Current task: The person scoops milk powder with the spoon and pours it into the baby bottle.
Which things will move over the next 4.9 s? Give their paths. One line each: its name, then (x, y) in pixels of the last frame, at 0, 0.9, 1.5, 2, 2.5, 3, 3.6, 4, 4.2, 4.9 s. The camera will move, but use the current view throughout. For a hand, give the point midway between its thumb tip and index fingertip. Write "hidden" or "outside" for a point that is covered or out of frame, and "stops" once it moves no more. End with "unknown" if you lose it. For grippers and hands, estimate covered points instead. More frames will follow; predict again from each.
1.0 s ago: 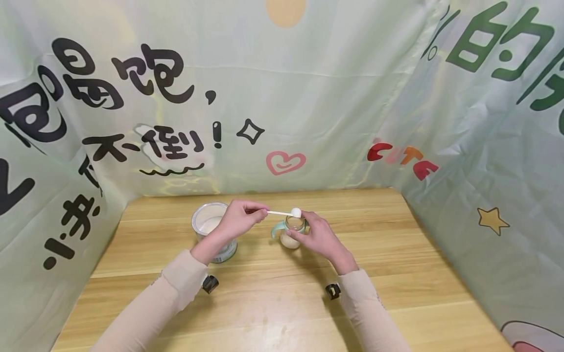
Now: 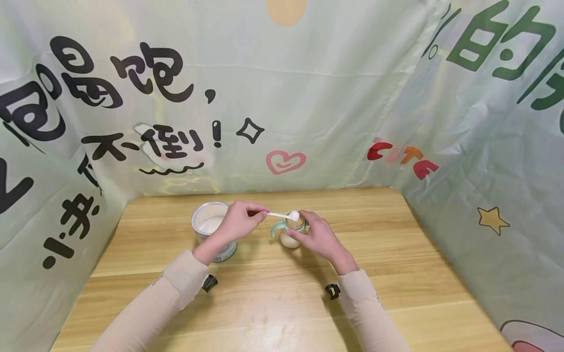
white plastic measuring spoon: (283, 215) (283, 213) (273, 205) (265, 203) (251, 200) (234, 200) (212, 204) (202, 209) (201, 211) (206, 217)
left hand: (273, 214) (271, 205) (260, 197) (251, 195) (236, 193) (217, 193) (194, 198) (184, 204) (183, 206) (192, 214)
right hand: (298, 222) (297, 220) (294, 219) (286, 217) (276, 215) (264, 213) (246, 216) (234, 219) (232, 219) (228, 220)

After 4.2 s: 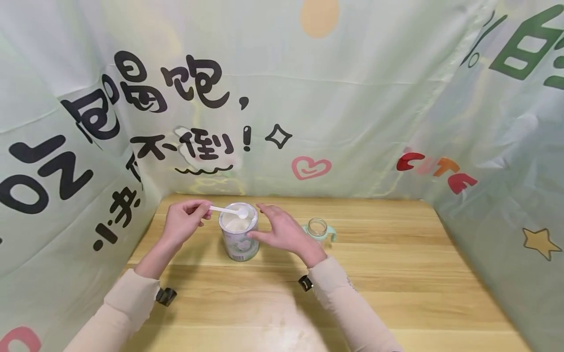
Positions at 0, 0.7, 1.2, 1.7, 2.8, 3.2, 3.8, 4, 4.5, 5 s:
white plastic measuring spoon: (228, 210) (232, 216) (234, 218) (234, 219) (229, 224) (230, 225) (231, 227) (231, 227) (230, 225) (228, 221)
left hand: (213, 204) (221, 212) (225, 215) (228, 215) (228, 218) (229, 220) (232, 223) (233, 223) (230, 220) (223, 212)

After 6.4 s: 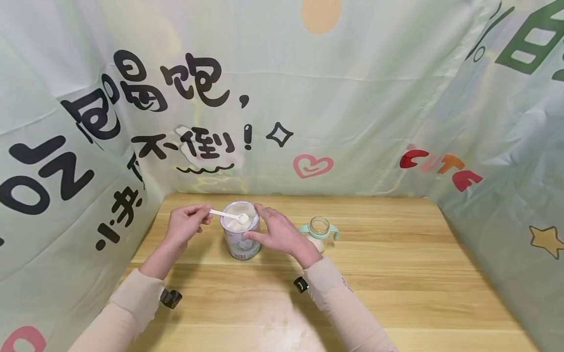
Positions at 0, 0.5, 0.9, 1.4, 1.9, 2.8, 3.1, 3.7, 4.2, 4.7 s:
white plastic measuring spoon: (229, 215) (229, 212) (229, 209) (237, 204) (249, 202) (270, 200) (276, 201) (289, 205) (296, 208) (304, 209)
left hand: (213, 207) (212, 206) (213, 204) (221, 198) (235, 196) (255, 192) (262, 192) (277, 195) (284, 198) (292, 200)

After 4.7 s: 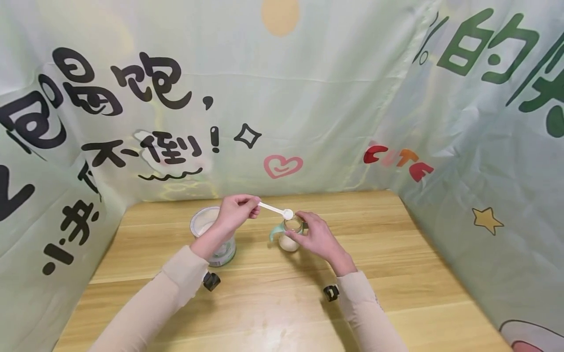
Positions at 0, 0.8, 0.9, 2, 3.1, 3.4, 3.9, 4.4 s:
white plastic measuring spoon: (276, 209) (280, 212) (280, 212) (282, 215) stops
left hand: (264, 201) (269, 206) (268, 207) (269, 212) (271, 216) stops

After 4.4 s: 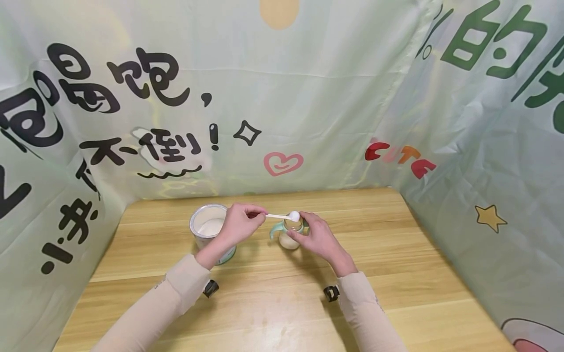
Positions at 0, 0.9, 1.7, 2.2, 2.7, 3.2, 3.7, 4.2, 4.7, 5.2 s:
white plastic measuring spoon: (283, 216) (281, 215) (270, 206) (258, 203) (244, 203) (230, 204) (215, 206) (203, 207) (200, 213) (204, 217)
left hand: (270, 216) (269, 209) (257, 200) (243, 196) (229, 197) (212, 199) (198, 203) (184, 204) (184, 208) (193, 214)
right hand: (297, 224) (296, 225) (292, 220) (283, 216) (271, 216) (260, 217) (247, 218) (233, 220) (228, 223) (226, 223)

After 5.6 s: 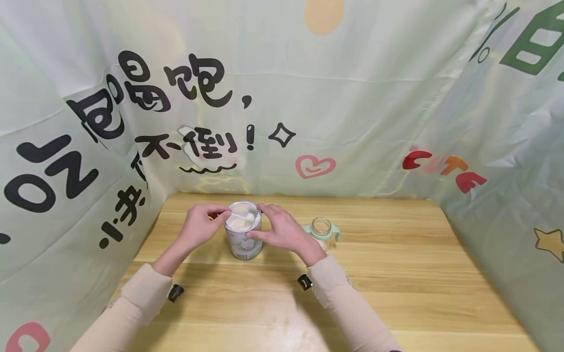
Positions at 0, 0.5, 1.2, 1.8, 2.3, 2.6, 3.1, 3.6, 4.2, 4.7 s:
left hand: (233, 213) (238, 218) (233, 213) (231, 211) (224, 205) (222, 205) (227, 209) (240, 218) (243, 220) (233, 208)

